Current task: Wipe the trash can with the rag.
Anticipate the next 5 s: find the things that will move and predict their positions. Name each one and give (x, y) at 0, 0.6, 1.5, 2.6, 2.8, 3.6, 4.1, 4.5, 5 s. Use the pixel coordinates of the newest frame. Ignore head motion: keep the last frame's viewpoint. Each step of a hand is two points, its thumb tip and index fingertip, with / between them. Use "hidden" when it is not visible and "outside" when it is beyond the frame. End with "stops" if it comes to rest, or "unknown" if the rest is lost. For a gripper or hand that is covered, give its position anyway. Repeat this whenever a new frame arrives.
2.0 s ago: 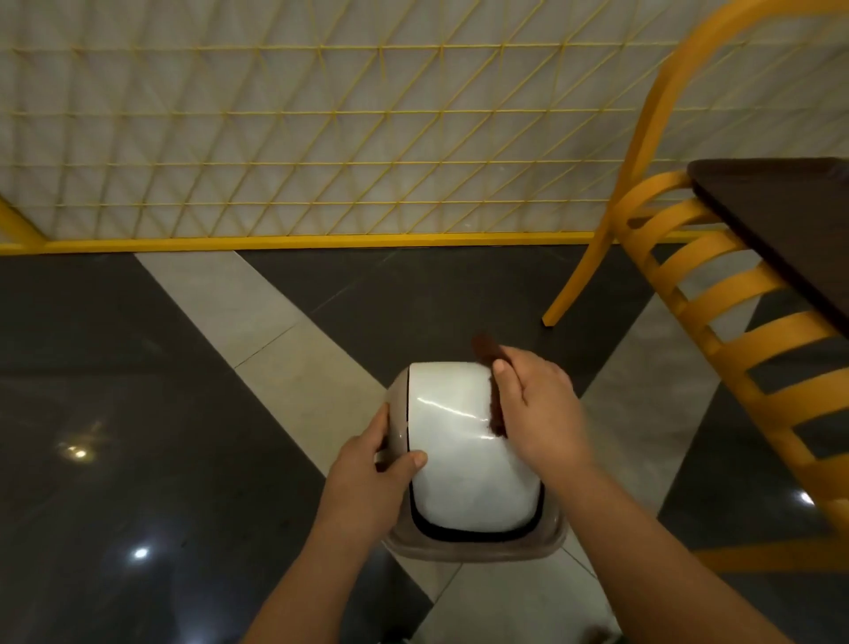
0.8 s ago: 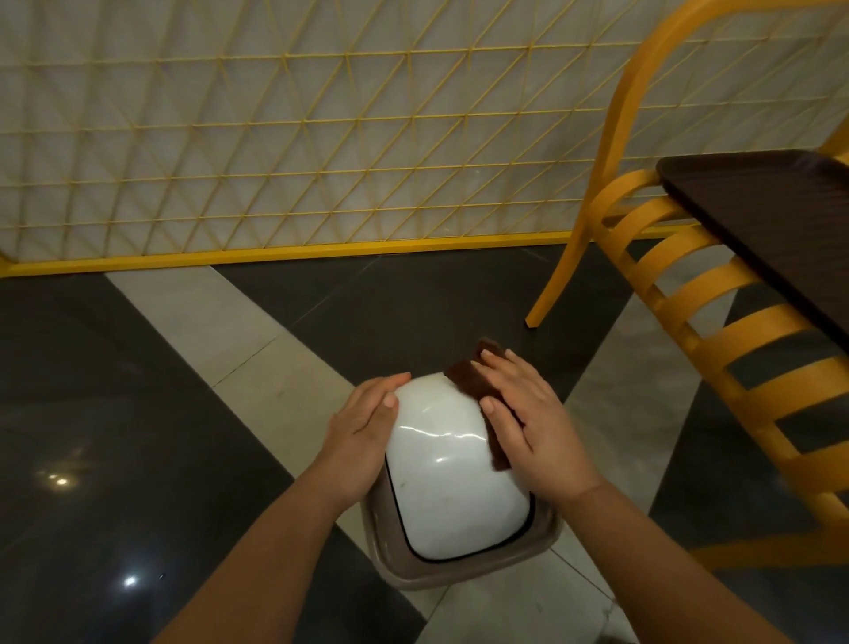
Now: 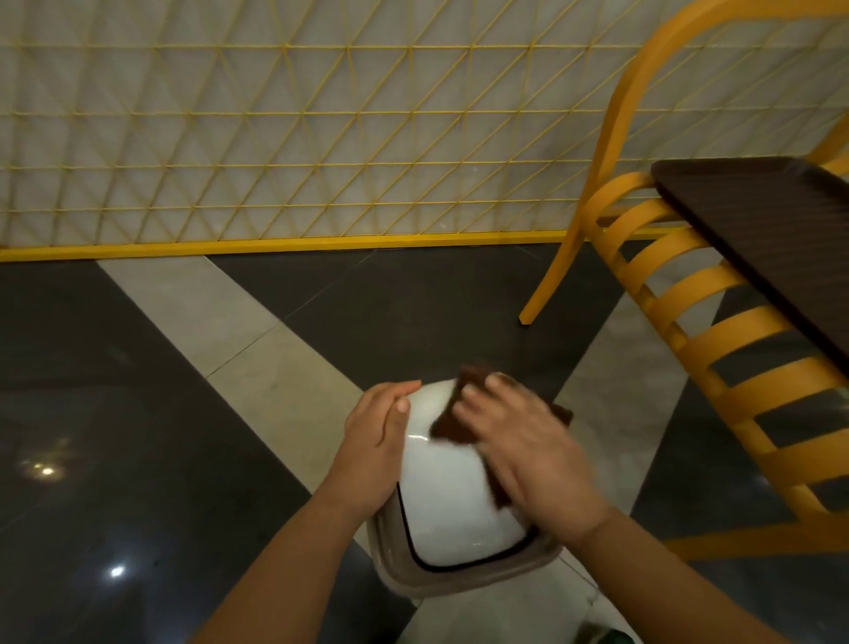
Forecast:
small taupe trash can with white swing lid: (462, 487) (427, 436) (454, 455) (452, 461) (453, 459) (460, 461) (400, 473) (377, 463) (387, 465)
dark brown rag: (480, 420) (450, 352) (457, 485) (479, 361) (525, 413) (515, 383) (510, 511) (423, 418) (442, 376)
left hand: (401, 395)/(421, 382) (365, 367)/(371, 347) (390, 376)/(408, 364) (395, 380)/(407, 366) (392, 379)/(404, 366) (394, 379)/(406, 363) (355, 370)/(341, 352) (400, 449)/(344, 415) (408, 451)/(352, 416)
right hand: (477, 436)/(459, 397) (452, 341)/(446, 312) (488, 551)/(433, 544) (482, 346)/(478, 336) (536, 395)/(524, 389) (524, 369)/(504, 378) (518, 498)/(515, 466) (432, 436)/(405, 403) (443, 373)/(424, 386)

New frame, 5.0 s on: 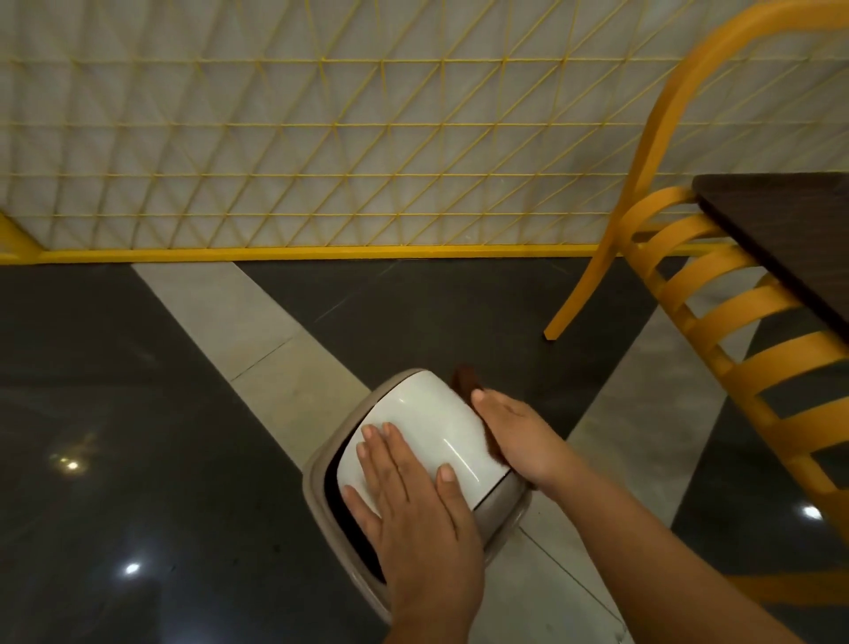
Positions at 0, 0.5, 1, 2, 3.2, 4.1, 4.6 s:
small taupe trash can with white swing lid: (414, 483) (413, 485) (383, 452) (370, 462) (327, 466) (382, 446) (385, 446)
dark brown rag: (470, 392) (425, 385) (475, 530) (465, 446) (375, 409) (345, 414) (358, 402)
left hand: (437, 470)/(379, 430) (439, 481)/(382, 424) (381, 427)/(362, 370) (404, 468)/(305, 376) (347, 481)/(256, 407) (324, 431)/(298, 389) (324, 428)/(305, 387)
right hand: (471, 388)/(451, 402) (419, 367)/(400, 354) (471, 522)/(474, 477) (468, 386)/(451, 387) (380, 419)/(361, 400) (347, 423)/(321, 399) (343, 430)/(321, 393)

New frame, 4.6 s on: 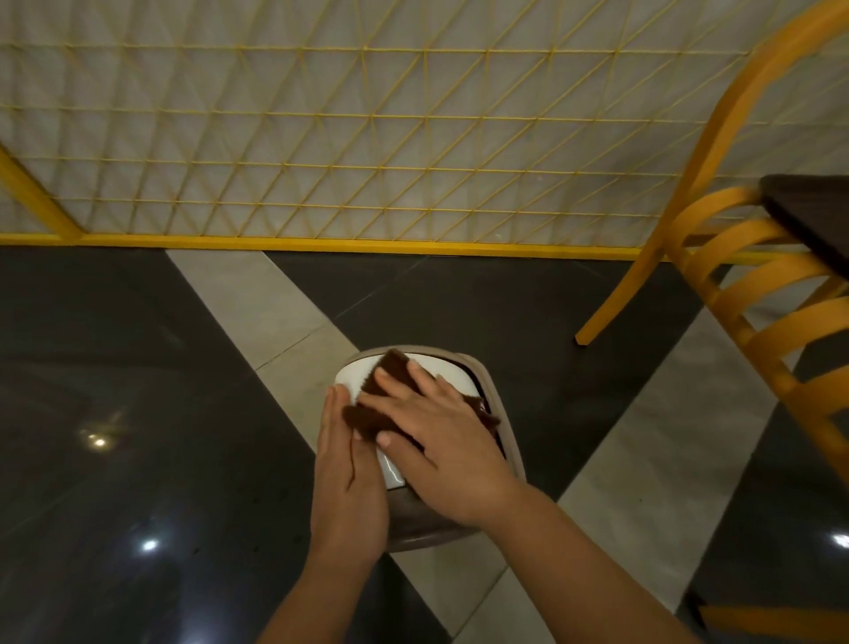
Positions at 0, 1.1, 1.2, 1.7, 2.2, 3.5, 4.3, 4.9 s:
small taupe trash can with white swing lid: (421, 446) (411, 436) (410, 435) (421, 438) (419, 459) (448, 427) (439, 409) (440, 407)
dark brown rag: (395, 398) (466, 499) (482, 463) (521, 533) (403, 387) (543, 439) (524, 462) (454, 560)
left hand: (359, 423)/(341, 380) (399, 405)/(336, 374) (400, 407)/(339, 374) (380, 389)/(361, 353) (354, 428)/(322, 388) (377, 383)/(364, 344) (367, 362)/(360, 328) (370, 358)/(358, 323)
right hand: (380, 426)/(358, 387) (453, 513)/(446, 474) (477, 471)/(468, 434) (519, 507)/(521, 466) (360, 417)/(334, 383) (544, 440)/(525, 419) (528, 463)/(513, 442) (444, 557)/(443, 515)

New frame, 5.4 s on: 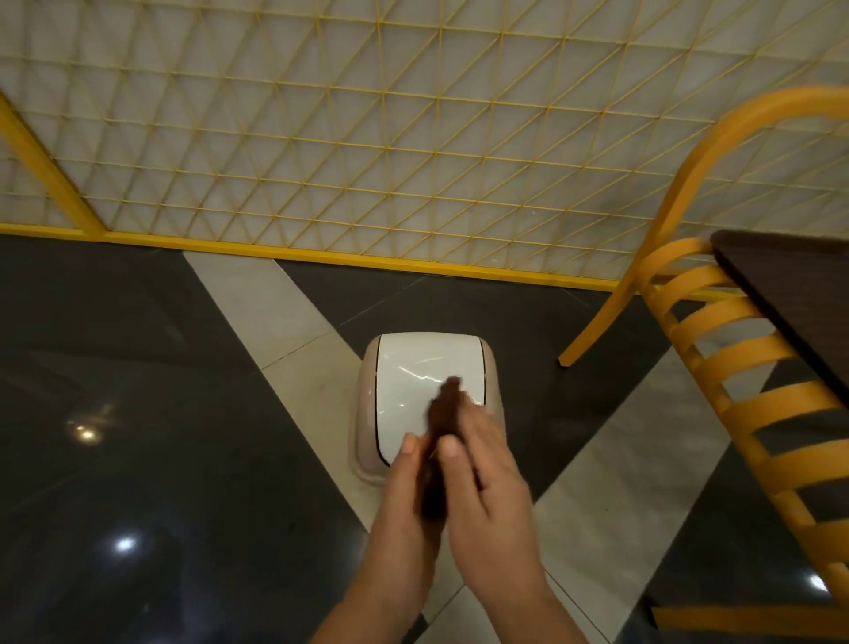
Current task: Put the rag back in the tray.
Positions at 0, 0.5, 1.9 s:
dark brown rag: (440, 438) (458, 415) outside
left hand: (427, 434)/(462, 423) (461, 412)/(464, 394) outside
right hand: (449, 437)/(442, 389) (478, 399)/(463, 398) outside

